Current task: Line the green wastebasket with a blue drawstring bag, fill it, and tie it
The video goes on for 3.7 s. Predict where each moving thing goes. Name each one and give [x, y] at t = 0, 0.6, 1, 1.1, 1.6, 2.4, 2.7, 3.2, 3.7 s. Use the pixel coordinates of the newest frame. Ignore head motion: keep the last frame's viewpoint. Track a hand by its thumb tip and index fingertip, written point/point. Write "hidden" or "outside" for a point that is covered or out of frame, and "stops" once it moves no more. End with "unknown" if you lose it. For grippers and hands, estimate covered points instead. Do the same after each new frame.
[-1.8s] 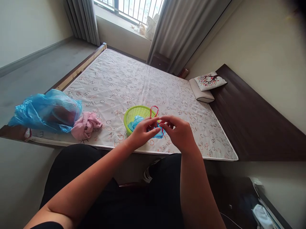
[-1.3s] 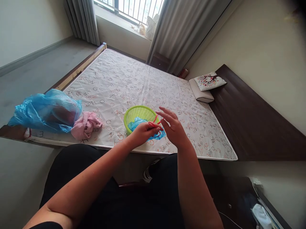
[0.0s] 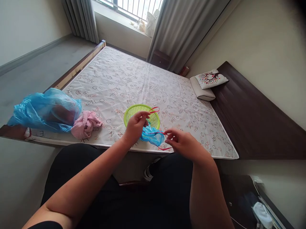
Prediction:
small blue bag with red drawstring: [150, 134] [139, 125] [139, 125] [140, 126] [147, 130] [148, 135] [148, 135] [149, 131] [144, 123]
left hand: [146, 116]/[150, 115] [163, 132]/[165, 122] [161, 127]/[161, 130] [160, 126]/[158, 131] [154, 120]/[152, 120] [154, 127]/[156, 128] [154, 126]/[156, 128] [146, 127]/[147, 128] [129, 122]/[128, 124]
right hand: [166, 140]/[162, 135] [161, 124]/[161, 122] [159, 125]/[159, 123] [164, 121]/[160, 119] [158, 124]/[159, 125] [151, 127]/[148, 123] [154, 123]/[152, 120] [165, 121]/[169, 120] [170, 122]/[173, 123]

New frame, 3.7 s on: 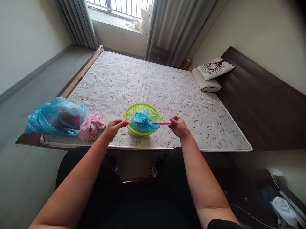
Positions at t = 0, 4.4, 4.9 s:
small blue bag with red drawstring: [142, 122] [111, 108] [111, 108]
green mesh wastebasket: [142, 118] [159, 135] [154, 126]
pink cloth: [91, 128] hidden [154, 134]
left hand: [127, 122]/[127, 124] [144, 132]/[144, 123] [140, 123]/[141, 119]

